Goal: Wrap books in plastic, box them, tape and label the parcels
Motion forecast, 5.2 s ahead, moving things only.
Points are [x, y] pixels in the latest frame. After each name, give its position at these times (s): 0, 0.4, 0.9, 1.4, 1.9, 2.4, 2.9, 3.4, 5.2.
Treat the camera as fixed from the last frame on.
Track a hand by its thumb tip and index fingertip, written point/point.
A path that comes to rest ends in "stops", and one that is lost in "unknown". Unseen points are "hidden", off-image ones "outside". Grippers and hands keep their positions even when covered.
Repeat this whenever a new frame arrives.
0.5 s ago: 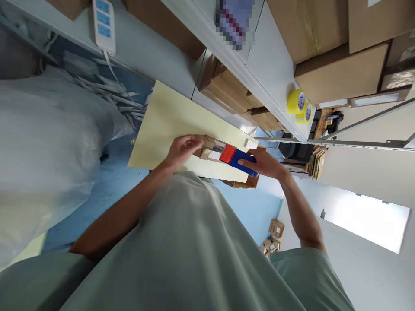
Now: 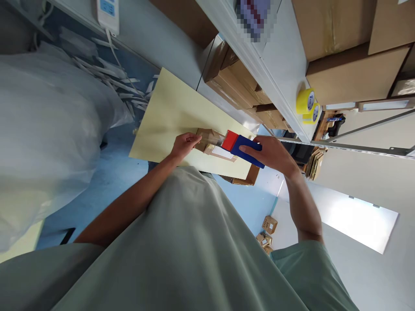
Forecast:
small cardboard box with white label: [217, 145] [212, 144] [212, 143] [211, 146] [218, 148] [220, 148] [221, 148] [222, 148] [225, 154]
blue and red tape dispenser: [243, 148] [231, 146] [231, 148] [227, 151] [235, 155] [236, 154] [231, 151] [234, 152] [247, 156]
left hand: [204, 135]/[198, 140] [203, 137]/[199, 141] [203, 139]/[201, 141] [212, 156]/[215, 139] [209, 151]/[212, 145] [207, 152]/[209, 144] [208, 141]/[202, 141] [207, 141]/[203, 143] [208, 146]/[206, 146]
right hand: [238, 145]/[251, 152] [226, 143]/[240, 151] [225, 145]/[239, 153] [223, 149]/[237, 154] [232, 155]/[244, 158] [233, 154]/[240, 156] [230, 151]/[231, 148] [234, 153]/[234, 150] [249, 153]/[243, 160]

